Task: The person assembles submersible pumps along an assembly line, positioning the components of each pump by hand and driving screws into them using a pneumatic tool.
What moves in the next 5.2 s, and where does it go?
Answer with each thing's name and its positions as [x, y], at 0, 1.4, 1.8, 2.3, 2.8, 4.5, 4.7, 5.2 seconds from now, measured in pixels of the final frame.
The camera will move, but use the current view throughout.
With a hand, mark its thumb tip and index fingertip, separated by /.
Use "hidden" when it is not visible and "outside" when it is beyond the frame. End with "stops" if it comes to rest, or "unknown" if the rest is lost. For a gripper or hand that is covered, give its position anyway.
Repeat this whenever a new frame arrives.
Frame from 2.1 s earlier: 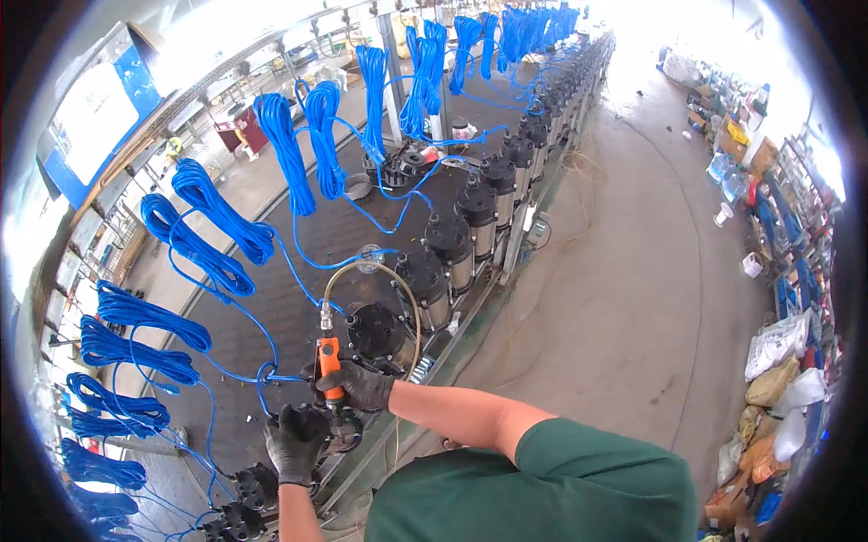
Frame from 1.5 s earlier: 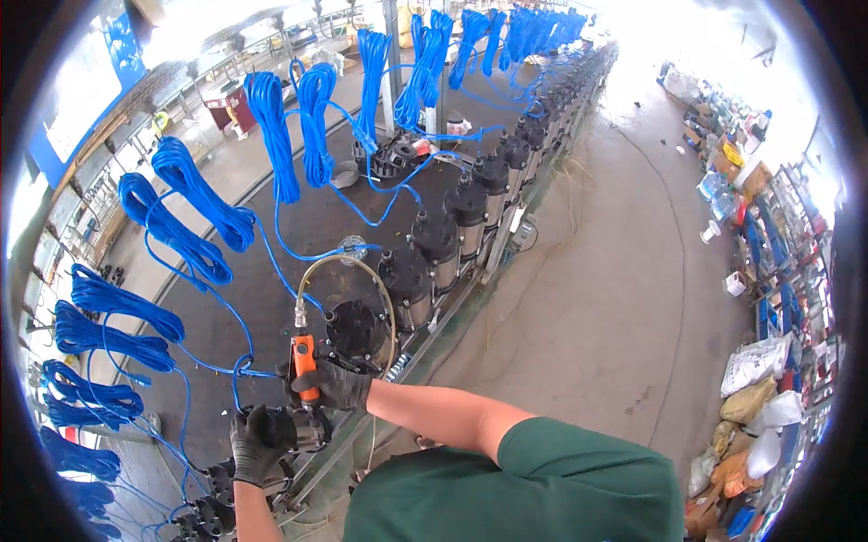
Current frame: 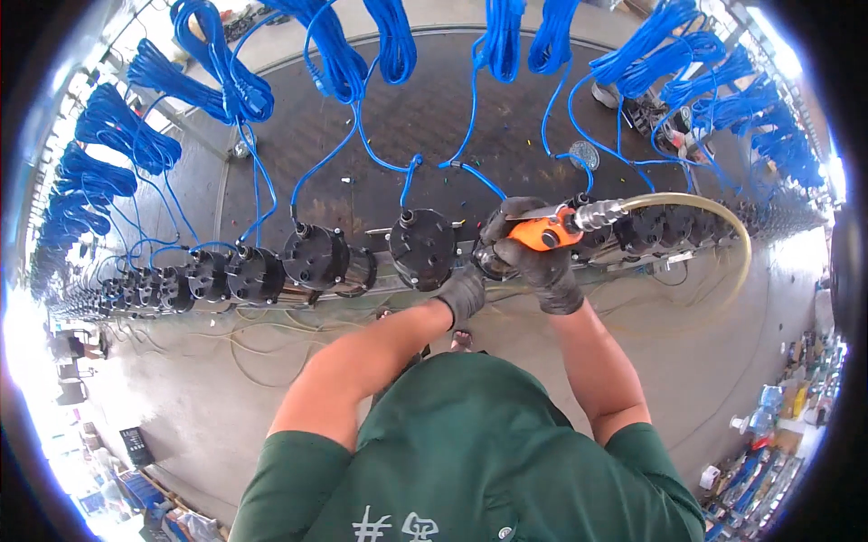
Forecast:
orange pneumatic screwdriver: [545, 232] [495, 221] [433, 187] [399, 183] [392, 178] [493, 223] [474, 241] [481, 228]
black and steel submersible pump: [422, 249] [442, 247] [448, 244] [447, 250] [433, 249] [434, 239] stops
left hand: [485, 294]/[491, 289] [409, 296]/[406, 289] [407, 260]/[406, 244] [411, 254]/[409, 244] [398, 242]/[396, 232] [411, 277]/[404, 269] stops
right hand: [501, 251]/[505, 206] [463, 241]/[462, 214] [398, 215]/[398, 192] [365, 213]/[373, 180] [369, 212]/[368, 188] [449, 247]/[456, 214] [443, 266]/[440, 233] [447, 260]/[444, 234]

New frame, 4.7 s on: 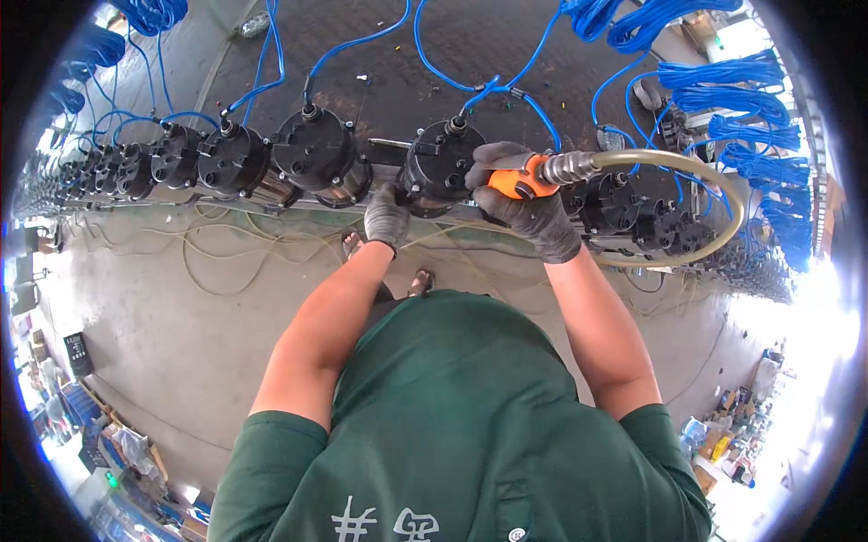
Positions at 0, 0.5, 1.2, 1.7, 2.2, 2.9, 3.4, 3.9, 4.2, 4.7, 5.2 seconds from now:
orange pneumatic screwdriver: [522, 179] [531, 168] [464, 161] [451, 158] [441, 145] [434, 140] [607, 173] [586, 174] [589, 176] [586, 173] [525, 135]
black and steel submersible pump: [441, 168] [445, 168] [434, 180] [431, 176] [408, 170] [442, 167] [467, 163] [420, 162] [438, 183] [379, 164] [378, 171]
left hand: [407, 202]/[400, 193] [410, 206]/[401, 196] [411, 208]/[404, 198] [424, 208]/[412, 193] [450, 201]/[433, 138] [441, 183]/[423, 138] [482, 176]/[474, 120] [417, 172]/[435, 138] [434, 215]/[455, 196] [460, 199]/[465, 194] [467, 193]/[472, 182]
right hand: [478, 195]/[486, 157] [481, 190]/[486, 160] [412, 187]/[412, 144] [409, 188]/[414, 162] [399, 180]/[407, 152] [399, 177]/[401, 144] [587, 179]/[573, 151] [572, 181]/[556, 152] [572, 187]/[556, 155] [557, 182]/[553, 148] [484, 148]/[492, 116]

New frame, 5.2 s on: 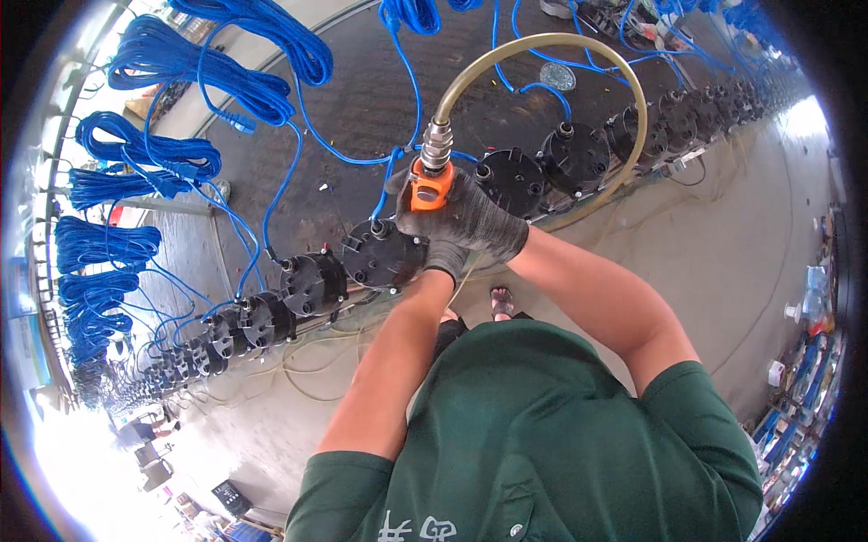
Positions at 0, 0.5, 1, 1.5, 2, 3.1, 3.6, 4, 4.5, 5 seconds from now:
orange pneumatic screwdriver: [430, 186] [366, 238] [377, 214] [383, 207] [391, 206] [515, 168] [512, 169] [503, 164] [432, 232] [438, 221]
black and steel submersible pump: [384, 253] [382, 263] [392, 272] [403, 264] [405, 262] [380, 200] [396, 217] [419, 230] [417, 245] [417, 242]
left hand: [466, 224]/[465, 211] [467, 231]/[465, 212] [380, 264]/[374, 248] [392, 233]/[378, 208] [386, 229]/[379, 210] [345, 139]/[349, 140] [378, 168]/[365, 165] [404, 197]/[384, 198] [409, 205]/[393, 194] [415, 207]/[403, 190]
right hand: [402, 228]/[395, 192] [373, 266]/[350, 240] [384, 252]/[369, 231] [379, 251]/[369, 229] [384, 250]/[371, 218] [488, 198]/[477, 165] [483, 198]/[471, 169] [472, 202]/[457, 166] [424, 270]/[406, 242] [420, 263]/[408, 233]

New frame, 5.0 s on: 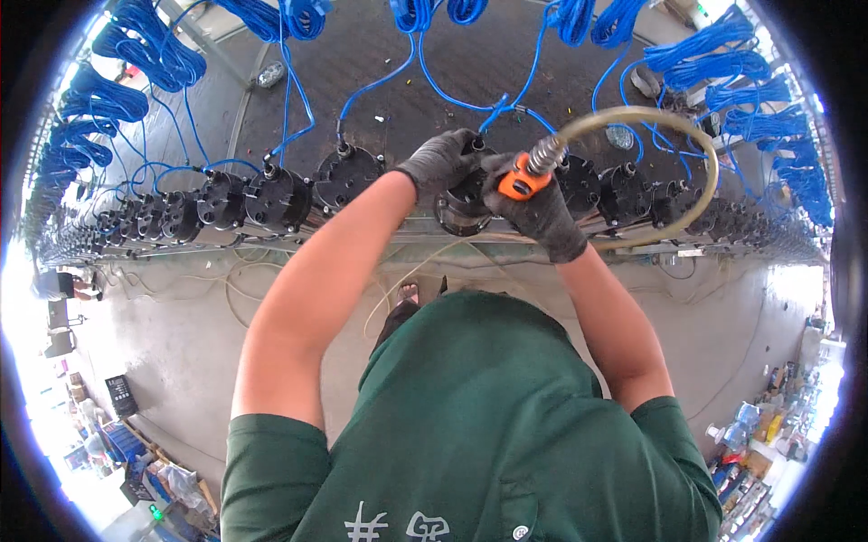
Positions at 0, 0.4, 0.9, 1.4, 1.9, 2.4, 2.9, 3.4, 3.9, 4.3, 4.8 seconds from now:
orange pneumatic screwdriver: [525, 178] [492, 171] [491, 170] [527, 162] [505, 107] [486, 111] [603, 150] [688, 229] [652, 172] stops
black and steel submersible pump: [464, 196] [450, 199] [445, 197] [459, 184] [460, 181] [452, 176] [479, 179] [482, 191] [452, 189] [415, 185] [430, 185]
left hand: [482, 165]/[474, 147] [470, 171]/[472, 160] [468, 174]/[475, 159] [468, 174]/[468, 157] [465, 219]/[477, 200] [464, 207]/[482, 191] [454, 205]/[463, 189] [449, 192]/[447, 185] [444, 163]/[444, 151] [404, 167]/[411, 146] [416, 161]/[418, 163]
right hand: [490, 204]/[491, 175] [451, 189]/[463, 153] [449, 190]/[458, 158] [484, 165]/[488, 144] [460, 113]/[489, 91] [452, 119]/[467, 104] [574, 131]/[584, 123] [687, 215]/[680, 209] [656, 165]/[643, 160] stops

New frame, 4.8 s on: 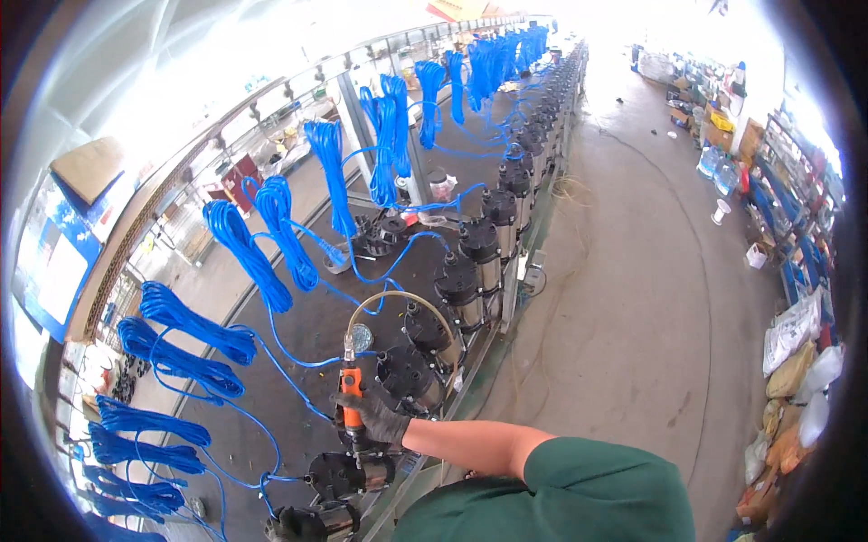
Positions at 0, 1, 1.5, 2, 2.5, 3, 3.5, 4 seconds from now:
orange pneumatic screwdriver: [351, 396] [355, 395] [355, 399] [362, 392] [360, 403] [343, 438] [337, 452] [347, 461]
black and steel submersible pump: [312, 524] [309, 533] [307, 539] [296, 540] stops
black and steel submersible pump: [347, 474] [347, 474] [347, 474] [347, 472] [344, 476] [356, 474] [375, 462] [381, 458]
left hand: [292, 520]/[297, 516] [306, 536]/[281, 521] [293, 531]/[274, 529] [344, 490]/[308, 480] [348, 484]/[312, 458] [408, 476]/[405, 466] [405, 450]/[402, 443] [409, 449]/[409, 443]
right hand: [339, 397]/[339, 400] [344, 394]/[341, 394] [342, 397]/[340, 400] [350, 390]/[347, 391] [355, 404]/[337, 390] [337, 468]/[319, 439] [335, 481]/[318, 454] [347, 488]/[343, 481]

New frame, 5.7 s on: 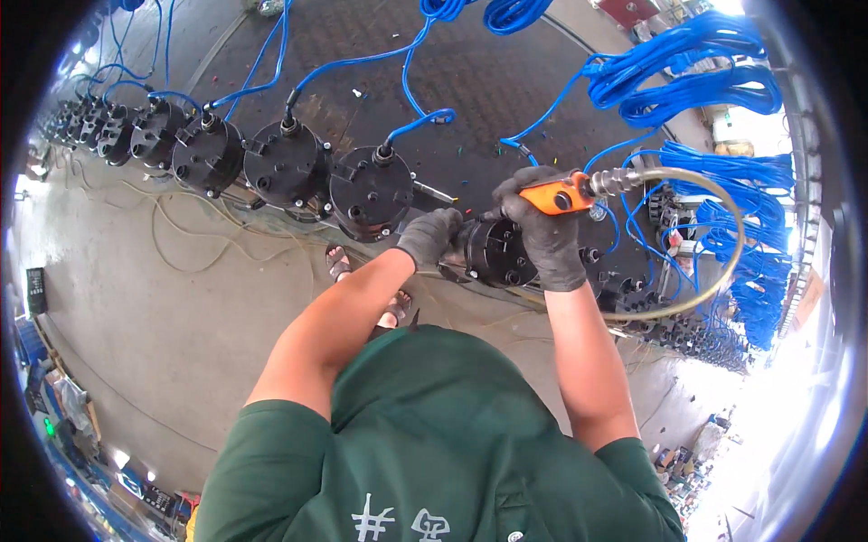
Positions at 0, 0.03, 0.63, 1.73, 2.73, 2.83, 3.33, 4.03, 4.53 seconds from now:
orange pneumatic screwdriver: [556, 195] [551, 197] [552, 149] [550, 159] [558, 160] [554, 158] [553, 161] [633, 299] [563, 295]
left hand: [452, 233]/[455, 221] [455, 232]/[457, 218] [516, 223]/[509, 184] stops
right hand: [504, 204]/[516, 178] [499, 206]/[510, 181] [517, 170]/[520, 139] [508, 175]/[522, 154] [516, 173]/[525, 155] [514, 173]/[522, 156] [514, 172]/[521, 152] [593, 292]/[604, 258] [529, 303]/[537, 268]

